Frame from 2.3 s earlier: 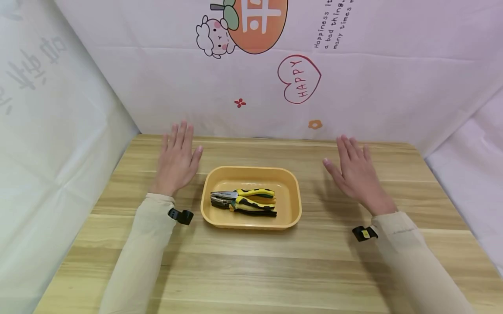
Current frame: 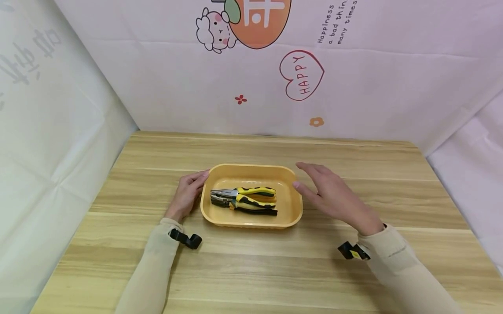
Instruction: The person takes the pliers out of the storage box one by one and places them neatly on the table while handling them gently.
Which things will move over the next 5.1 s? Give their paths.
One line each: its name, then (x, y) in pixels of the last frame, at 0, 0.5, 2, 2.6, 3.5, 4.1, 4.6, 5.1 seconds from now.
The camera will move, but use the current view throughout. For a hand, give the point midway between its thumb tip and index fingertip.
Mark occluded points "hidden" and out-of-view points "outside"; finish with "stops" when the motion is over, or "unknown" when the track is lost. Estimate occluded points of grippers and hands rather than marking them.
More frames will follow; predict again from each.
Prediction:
yellow and black needle-nose pliers: (243, 194) (243, 194) (243, 194) (242, 195) (242, 195) (242, 195) (244, 194) (257, 183)
right hand: (300, 174) (288, 177) (259, 195) (255, 197) (256, 198) (255, 197) (257, 196) (269, 189)

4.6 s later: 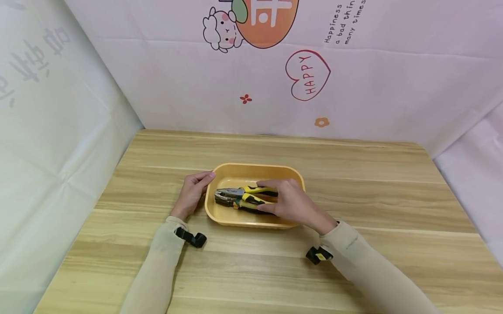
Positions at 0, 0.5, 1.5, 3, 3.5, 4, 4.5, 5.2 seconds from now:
yellow and black needle-nose pliers: (248, 194) (261, 183) (292, 175) (329, 171) (332, 176) (335, 178) stops
right hand: (261, 196) (273, 189) (303, 181) (337, 176) (340, 183) (340, 187) stops

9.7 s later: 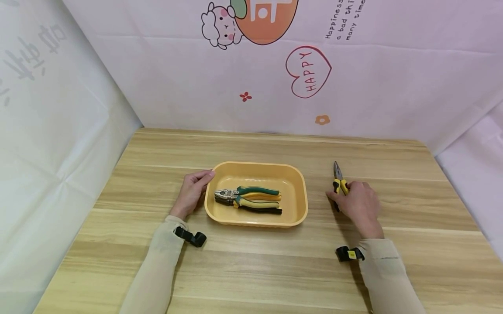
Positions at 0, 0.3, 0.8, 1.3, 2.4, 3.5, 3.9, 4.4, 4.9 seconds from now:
right hand: (342, 190) (346, 188) (351, 179) (348, 174) (335, 175) (330, 177) stops

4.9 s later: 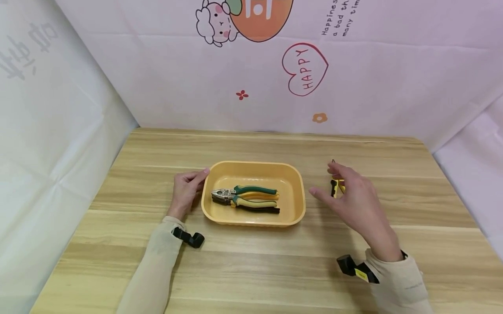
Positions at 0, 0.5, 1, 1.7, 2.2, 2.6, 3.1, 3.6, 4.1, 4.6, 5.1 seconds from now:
right hand: (325, 177) (311, 184) (302, 184) (281, 181) (271, 180) (264, 180) (257, 183) (253, 189) (251, 194) (250, 197) (253, 203)

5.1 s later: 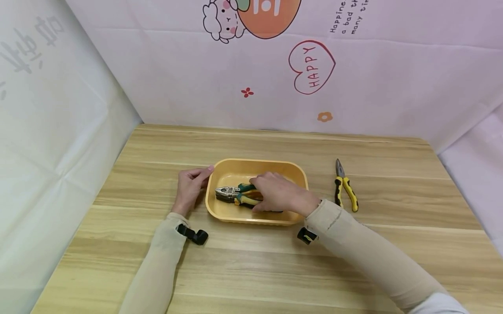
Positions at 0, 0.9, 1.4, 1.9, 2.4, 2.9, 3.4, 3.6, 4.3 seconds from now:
green and yellow combination pliers: (245, 194) (245, 194) (248, 187) (253, 182) (268, 180) (287, 180) (299, 180) (304, 180) (326, 170)
right hand: (258, 201) (256, 199) (257, 190) (263, 187) (276, 186) (294, 187) (306, 188) (310, 187) (333, 177)

